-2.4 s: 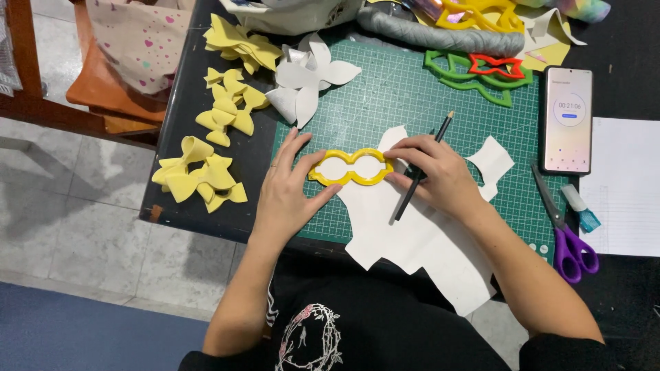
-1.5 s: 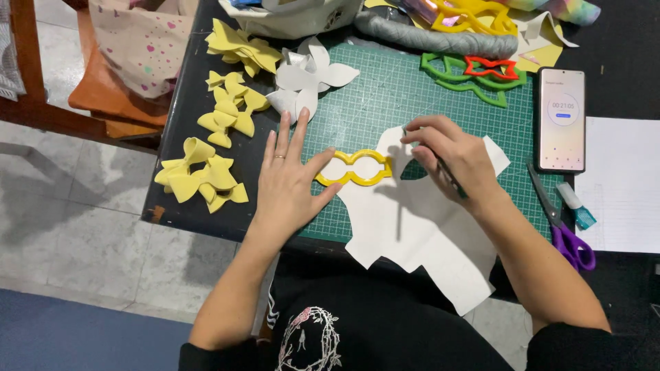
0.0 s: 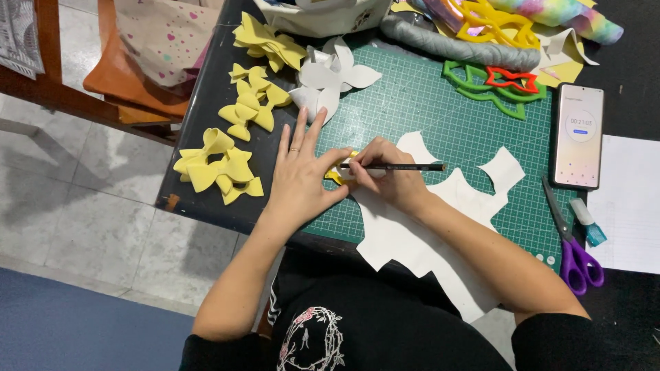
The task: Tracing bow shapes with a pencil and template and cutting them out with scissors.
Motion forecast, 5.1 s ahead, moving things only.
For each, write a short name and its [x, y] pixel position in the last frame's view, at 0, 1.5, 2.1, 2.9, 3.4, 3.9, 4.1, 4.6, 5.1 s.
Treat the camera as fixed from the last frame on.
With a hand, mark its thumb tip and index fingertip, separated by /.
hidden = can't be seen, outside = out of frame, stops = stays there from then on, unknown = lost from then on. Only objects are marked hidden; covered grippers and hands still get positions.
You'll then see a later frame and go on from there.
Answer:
yellow double-loop bow template: [345, 169] [366, 170] [369, 168] [348, 171] [346, 170] [362, 166] [365, 167] stops
black pencil: [394, 167] [408, 118] [415, 119] [410, 154] [400, 158] [410, 188] [416, 195] [429, 173] [435, 166]
right hand: [352, 164]/[365, 163] [376, 145]/[385, 140] [382, 147]/[391, 142] [359, 165]/[372, 156] [351, 165]/[363, 160] [372, 168]/[382, 172] [374, 171]/[383, 176] [382, 164]/[396, 166] [390, 157]/[404, 159]

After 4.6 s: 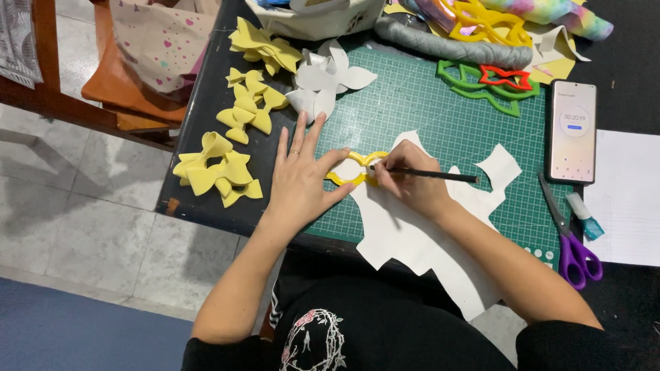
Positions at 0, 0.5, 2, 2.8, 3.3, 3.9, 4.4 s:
black pencil: [423, 173] [429, 166] [440, 167] [438, 144] [437, 123] [438, 122] [477, 143]
right hand: [376, 166]/[390, 167] [384, 158]/[398, 160] [387, 169]/[402, 166] [393, 169]/[405, 161] [397, 163]/[407, 154] [401, 161]/[409, 152] [421, 162]/[428, 151]

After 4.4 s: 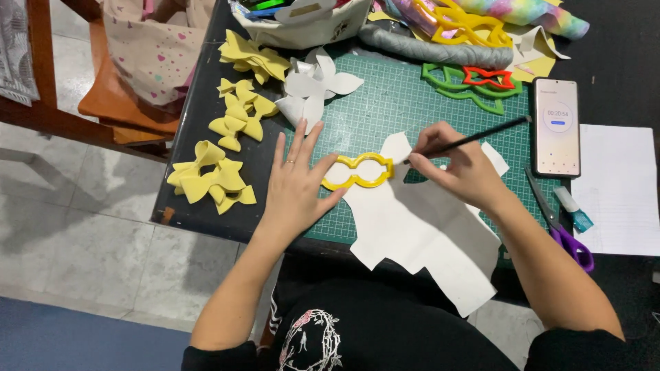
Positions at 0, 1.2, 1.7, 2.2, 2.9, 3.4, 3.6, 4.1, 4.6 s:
yellow double-loop bow template: [355, 171] [461, 111] [456, 110] [469, 100] [493, 73] [505, 76] stops
black pencil: [464, 141] [503, 120] [470, 126] [492, 121] [484, 83] [488, 127] [474, 118] [482, 112] [482, 112]
large white fabric sheet: [418, 225] [418, 225] [422, 218] [424, 217] [437, 219] [446, 204] [443, 207] [444, 178] [436, 167]
purple-handled scissors: [556, 227] [556, 227] [556, 227] [556, 227] [556, 227] [556, 227] [556, 227] [576, 231] [572, 230]
left hand: [345, 189]/[336, 158] [351, 198]/[343, 156] [350, 199]/[341, 161] [355, 202]/[344, 188] [397, 216]/[387, 227] [436, 211]/[426, 223] [426, 207]/[422, 222] [460, 199]/[450, 186] [466, 197]/[452, 184]
right hand: [412, 161]/[418, 151] [480, 115]/[487, 105] [455, 134]/[462, 116] [481, 126]/[484, 111] [503, 75]/[511, 63] [491, 141]/[492, 130] [472, 120]/[477, 112] [567, 258]/[577, 242] [563, 274]/[578, 236]

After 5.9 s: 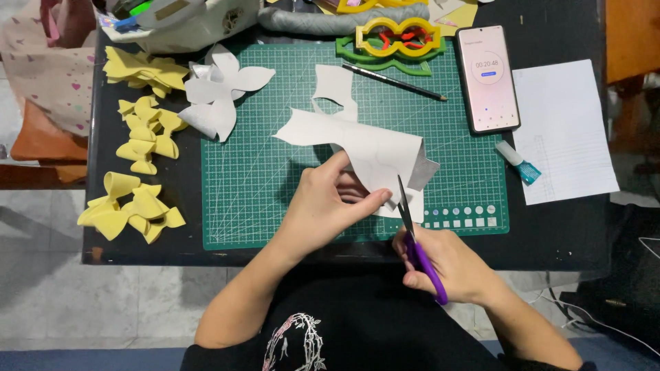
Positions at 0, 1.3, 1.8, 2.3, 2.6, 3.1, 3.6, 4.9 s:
large white fabric sheet: [363, 146] [366, 151] [365, 150] [364, 153] [368, 155] [365, 160] stops
left hand: [386, 198]/[376, 166] [389, 201]/[375, 181] [390, 201]/[374, 180] [392, 200]/[369, 186] [398, 200]/[363, 197] [402, 199]/[367, 204] stops
right hand: [400, 282]/[402, 259] [391, 272]/[408, 253] [391, 271]/[409, 254] [391, 276]/[402, 257] [390, 276]/[392, 259] [390, 268]/[379, 254] [390, 273]/[386, 252] [394, 271]/[391, 255]

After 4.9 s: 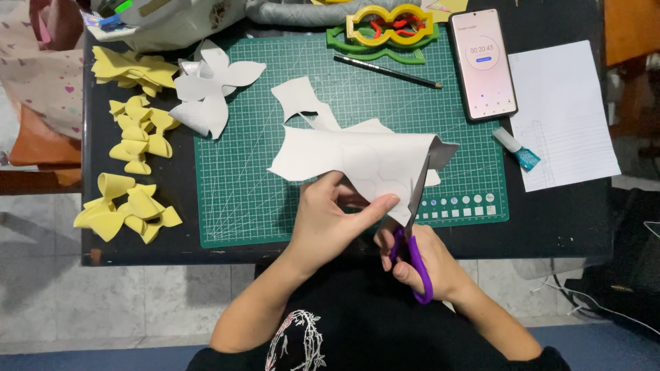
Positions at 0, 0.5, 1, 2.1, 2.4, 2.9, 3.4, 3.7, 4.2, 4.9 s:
purple-handled scissors: [409, 228] [412, 227] [413, 230] [417, 232] [418, 232] [422, 233] [419, 232] [421, 234] [425, 233] [429, 229]
left hand: [395, 199]/[361, 200] [393, 203]/[362, 202] [391, 203]/[360, 195] [388, 208]/[354, 197] [390, 213]/[364, 195] [390, 217]/[366, 196] [385, 218]/[373, 168] [384, 217]/[374, 176] [386, 222]/[362, 198] [388, 224]/[366, 199]
right hand: [389, 269]/[387, 252] [396, 271]/[395, 257] [397, 274]/[399, 258] [405, 279]/[420, 264] [409, 280]/[420, 261] [415, 286]/[432, 266] [420, 288]/[429, 265] [421, 287]/[436, 263] [434, 287]/[449, 261] [436, 281]/[460, 251]

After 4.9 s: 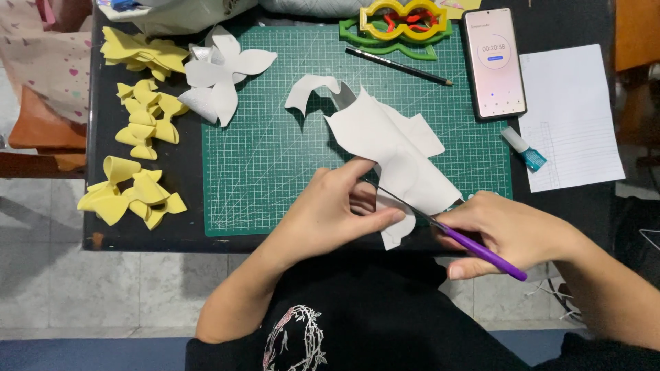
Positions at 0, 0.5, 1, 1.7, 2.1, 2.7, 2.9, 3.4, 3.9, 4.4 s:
large white fabric sheet: [387, 148] [386, 148] [380, 154] [378, 153] [377, 153] [384, 154] [384, 154] [382, 151] [396, 161] [399, 156]
purple-handled scissors: [438, 226] [439, 224] [430, 230] [417, 234] [415, 234] [420, 235] [420, 235] [420, 236] [425, 230] [429, 236]
left hand: [400, 218]/[378, 193] [398, 219]/[378, 192] [391, 210]/[379, 185] [389, 211]/[375, 194] [390, 209]/[375, 195] [394, 206]/[382, 205] [393, 205]/[381, 204] [402, 191]/[378, 176] [403, 196]/[394, 194] [401, 185]/[388, 158]
right hand: [445, 277]/[468, 248] [445, 277]/[471, 247] [424, 278]/[441, 264] [395, 269]/[415, 265] [397, 269]/[418, 268] [394, 268]/[421, 262] [395, 267]/[422, 264] [397, 266]/[421, 266] [395, 262]/[404, 257] [397, 262]/[409, 259]

